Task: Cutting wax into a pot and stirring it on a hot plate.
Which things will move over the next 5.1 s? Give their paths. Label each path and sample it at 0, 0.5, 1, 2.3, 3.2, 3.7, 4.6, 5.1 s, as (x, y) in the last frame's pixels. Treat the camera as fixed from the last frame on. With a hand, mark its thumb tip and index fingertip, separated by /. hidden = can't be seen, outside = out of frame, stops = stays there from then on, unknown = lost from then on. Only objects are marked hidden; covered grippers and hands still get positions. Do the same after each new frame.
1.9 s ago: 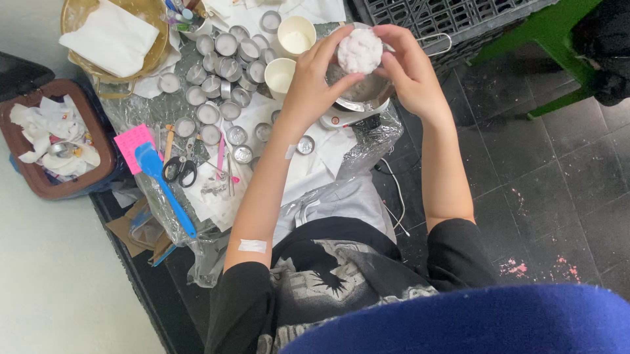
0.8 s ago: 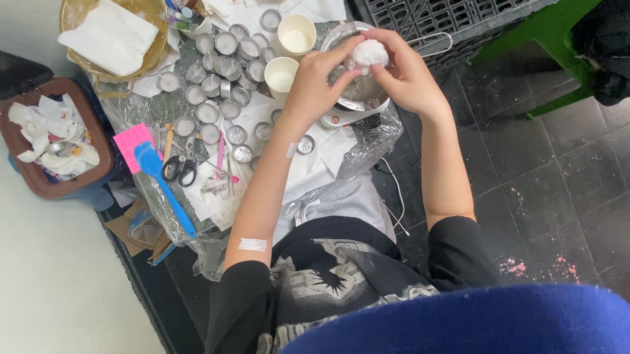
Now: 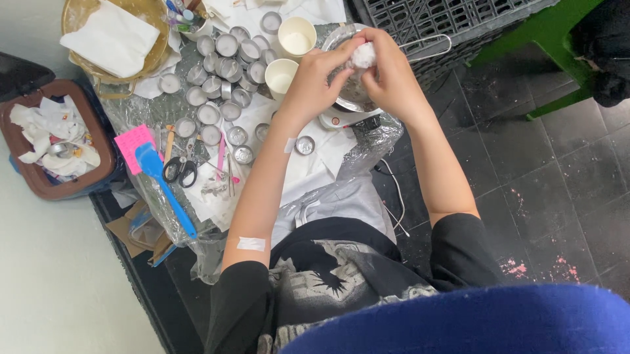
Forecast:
white wax lump: (362, 55) (371, 52) (379, 50) (366, 45) (363, 51) (356, 50) (367, 45) (359, 45)
left hand: (352, 73)/(363, 39) (354, 66)/(350, 59) (346, 67)/(352, 63) (364, 58)/(354, 35) (360, 70)/(356, 38) (352, 65)/(348, 36) (370, 68)/(363, 30) (358, 70)/(358, 25)
right hand: (368, 70)/(360, 35) (378, 66)/(369, 37) (384, 61)/(378, 31) (375, 53)/(374, 21) (369, 62)/(365, 39) (367, 67)/(365, 39) (373, 45)/(377, 27) (360, 53)/(370, 24)

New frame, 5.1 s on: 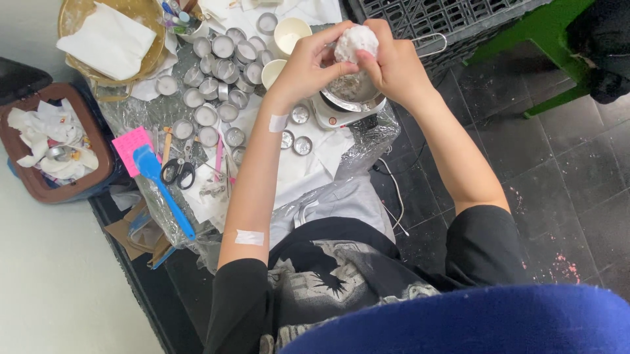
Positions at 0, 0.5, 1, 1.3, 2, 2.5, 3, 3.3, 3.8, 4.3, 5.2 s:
white wax lump: (356, 45) (356, 49) (354, 53) (352, 53) (367, 55) (363, 56) (361, 55) (371, 55) (364, 54) stops
left hand: (355, 70)/(355, 25) (352, 73)/(357, 30) (350, 74)/(354, 32) (349, 74)/(353, 32) (357, 75)/(366, 34) (363, 75)/(357, 29) (353, 74)/(357, 29) (354, 86)/(363, 30) (362, 68)/(362, 35) (376, 50)/(365, 36) (362, 75)/(360, 36)
right hand: (357, 53)/(366, 24) (359, 61)/(367, 28) (366, 73)/(359, 42) (366, 71)/(360, 31) (357, 75)/(355, 30) (360, 74)/(356, 34) (363, 74)/(356, 29) (368, 70)/(365, 31) (364, 73)/(366, 38) (358, 70)/(371, 45) (369, 55)/(372, 40)

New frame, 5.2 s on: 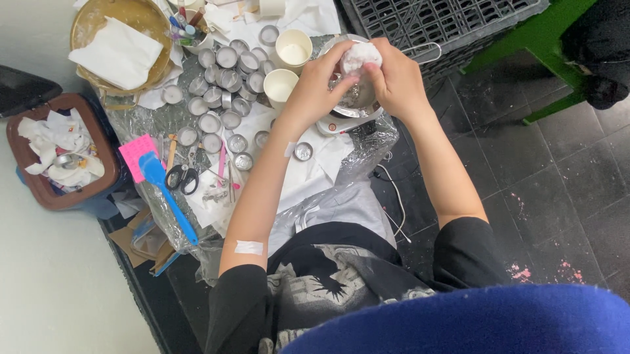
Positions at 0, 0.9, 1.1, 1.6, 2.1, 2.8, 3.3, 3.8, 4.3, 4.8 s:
white wax lump: (360, 58) (356, 54) (356, 52) (349, 53) (346, 52) (339, 53) (349, 56) (349, 63) (351, 60) (346, 63)
left hand: (358, 81)/(355, 44) (354, 75)/(344, 35) (353, 73)/(342, 34) (350, 73)/(337, 40) (347, 70)/(333, 40) (341, 70)/(326, 41) (352, 70)/(341, 48) (354, 68)/(346, 45) (357, 68)/(351, 44) (346, 71)/(339, 50)
right hand: (364, 62)/(367, 48) (359, 51)/(364, 45) (360, 49)/(364, 41) (361, 59)/(366, 52) (364, 63)/(368, 57) (370, 57)/(369, 58) (364, 48)/(352, 38) (355, 53)/(348, 49) (364, 41)/(357, 43) (368, 53)/(365, 51)

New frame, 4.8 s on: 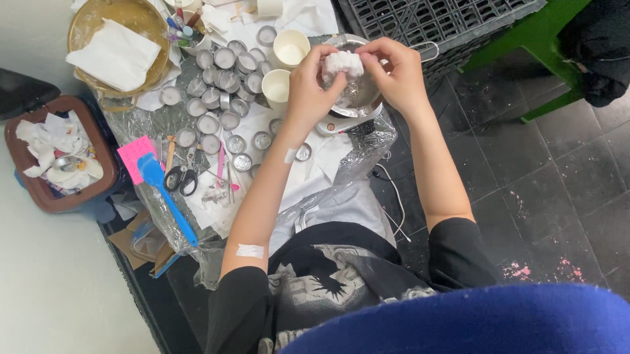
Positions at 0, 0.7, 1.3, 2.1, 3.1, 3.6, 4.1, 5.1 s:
white wax lump: (344, 65) (352, 60) (355, 63) (364, 63) (363, 65) (372, 59) (366, 67) (359, 65)
left hand: (343, 73)/(335, 51) (352, 67)/(341, 48) (354, 70)/(352, 47) (354, 81)/(347, 56) (358, 81)/(349, 62) (336, 80)/(348, 65) (355, 69)/(355, 48) (359, 78)/(349, 57)
right hand: (365, 55)/(362, 53) (355, 61)/(357, 45) (360, 55)/(359, 48) (367, 57)/(366, 46) (366, 70)/(369, 51) (376, 62)/(382, 42) (376, 87)/(378, 65) (362, 74)/(363, 51)

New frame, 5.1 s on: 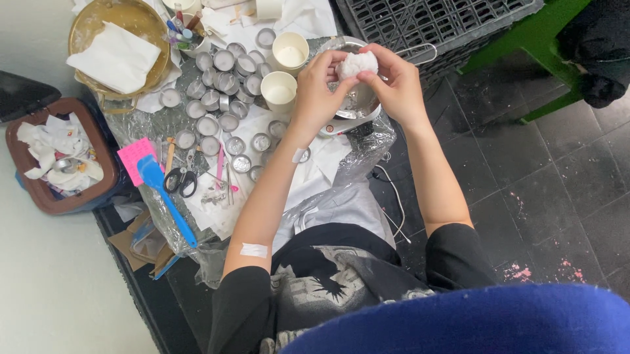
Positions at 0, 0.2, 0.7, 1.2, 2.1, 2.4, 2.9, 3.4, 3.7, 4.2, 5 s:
white wax lump: (357, 66) (358, 66) (373, 62) (365, 65) (361, 65) (362, 67) (366, 63) (362, 61) (364, 62) (359, 63) (356, 61)
right hand: (360, 75)/(361, 52) (359, 76)/(362, 52) (375, 70)/(379, 44) (365, 75)/(367, 51) (361, 74)/(368, 51) (365, 72)/(370, 52) (373, 65)/(377, 47) (360, 76)/(367, 46) (361, 77)/(369, 46) (364, 78)/(366, 47) (357, 72)/(362, 50)

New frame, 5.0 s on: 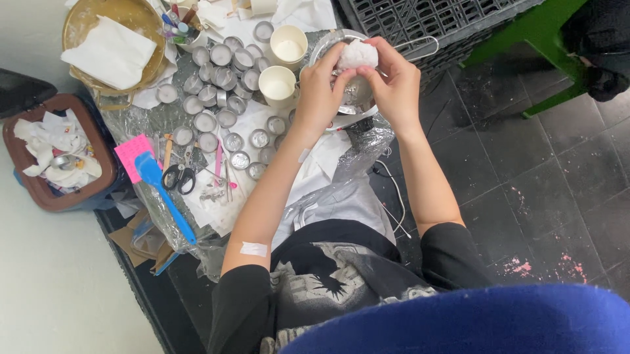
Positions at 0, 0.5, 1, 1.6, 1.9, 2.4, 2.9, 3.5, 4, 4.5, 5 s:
white wax lump: (357, 55) (357, 54) (367, 54) (363, 55) (359, 56) (356, 54) (361, 63) (349, 68) (355, 63) (353, 67) (342, 55)
left hand: (354, 70)/(345, 44) (355, 68)/(346, 42) (350, 76)/(344, 47) (352, 75)/(346, 51) (351, 70)/(347, 41) (348, 66)/(342, 41) (351, 62)/(352, 46) (344, 78)/(348, 39) (361, 80)/(355, 60) (360, 83)/(347, 55) (344, 67)/(333, 37)
right hand: (358, 67)/(363, 44) (360, 66)/(367, 36) (369, 65)/(377, 34) (365, 79)/(374, 36) (363, 80)/(370, 37) (358, 77)/(368, 37) (363, 86)/(370, 52) (369, 67)/(354, 45) (368, 50)/(352, 45) (369, 43)/(354, 49) (371, 54)/(359, 36)

